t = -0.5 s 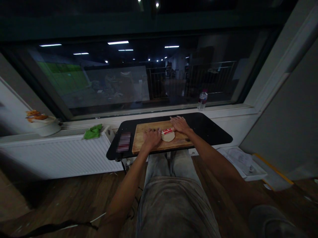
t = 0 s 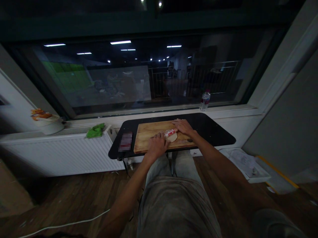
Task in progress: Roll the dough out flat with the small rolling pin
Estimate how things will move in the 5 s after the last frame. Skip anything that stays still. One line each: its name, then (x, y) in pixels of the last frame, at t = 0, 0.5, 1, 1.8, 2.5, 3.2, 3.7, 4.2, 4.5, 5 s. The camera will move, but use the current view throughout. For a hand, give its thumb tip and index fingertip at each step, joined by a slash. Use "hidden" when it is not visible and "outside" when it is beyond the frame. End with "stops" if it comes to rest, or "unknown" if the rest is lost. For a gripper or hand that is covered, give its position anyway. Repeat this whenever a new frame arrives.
left hand: (168, 139)/(163, 133) (174, 140)/(163, 134) (170, 141)/(165, 131) (164, 138)/(163, 130) (159, 134)/(160, 133) (164, 135)/(164, 131) (164, 128)/(163, 126) unknown
right hand: (176, 124)/(172, 123) (178, 126)/(175, 124) (182, 129)/(181, 129) (176, 140)/(173, 133) (178, 131)/(175, 127) (179, 128)/(175, 120) (173, 124)/(172, 122) (175, 125)/(174, 122) (176, 126)/(174, 123) (177, 128)/(175, 124)

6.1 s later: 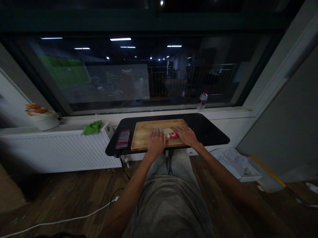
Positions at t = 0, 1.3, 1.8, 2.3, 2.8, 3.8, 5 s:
small wooden rolling pin with red and white label: (172, 136) (167, 130) (168, 131) (167, 133) stops
left hand: (165, 135)/(162, 129) (159, 125)/(156, 126) (160, 127)/(158, 126) (160, 128)/(160, 127) (162, 129)/(160, 128) (165, 132)/(159, 132) (163, 129)/(158, 131)
right hand: (177, 131)/(173, 127) (173, 122)/(172, 122) (171, 122)/(172, 125) (175, 128)/(173, 125) (172, 129)/(172, 127) (167, 131)/(172, 132) (169, 128)/(172, 125)

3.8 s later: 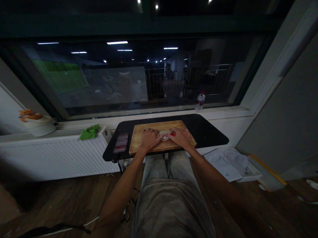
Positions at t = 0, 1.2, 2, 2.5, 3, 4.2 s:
small wooden rolling pin with red and white label: (165, 136) (166, 136) (165, 131) (168, 134) (170, 135) (169, 127)
left hand: (163, 134)/(158, 134) (162, 131)/(157, 133) (157, 134)/(156, 130) (160, 132)/(157, 134) (165, 138)/(160, 133) (164, 134)/(164, 134)
right hand: (166, 133)/(171, 134) (168, 130)/(170, 127) (170, 124)/(171, 124) (171, 124)/(170, 123) (174, 125)/(173, 127) (176, 131)/(177, 127)

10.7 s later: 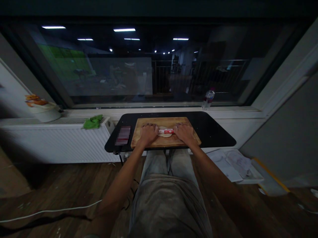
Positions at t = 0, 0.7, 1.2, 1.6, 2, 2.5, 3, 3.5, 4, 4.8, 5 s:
left hand: (157, 126)/(155, 129) (156, 130)/(156, 133) (156, 130)/(157, 130) (156, 124)/(156, 124) (155, 124)/(155, 123) (155, 120)/(153, 120) (155, 128)/(156, 126) (157, 126)/(155, 127) (160, 128)/(157, 130) (161, 133)/(159, 129) (161, 132)/(160, 129)

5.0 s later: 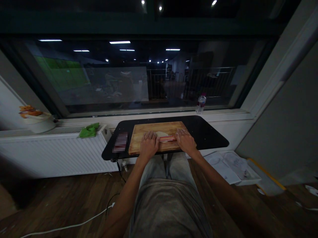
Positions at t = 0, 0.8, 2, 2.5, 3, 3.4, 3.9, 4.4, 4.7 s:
small wooden rolling pin with red and white label: (167, 139) (165, 132) (160, 137) (158, 138) (158, 137) (161, 135) stops
left hand: (158, 137)/(157, 134) (157, 129)/(156, 124) (156, 129)/(157, 126) unknown
right hand: (177, 133)/(177, 129) (173, 126)/(173, 125) (165, 141)/(168, 133) (158, 148)/(161, 138) (163, 144)/(163, 136) (169, 131)/(170, 130) (165, 136)/(167, 128) (165, 140)/(167, 129) (164, 140)/(167, 129)

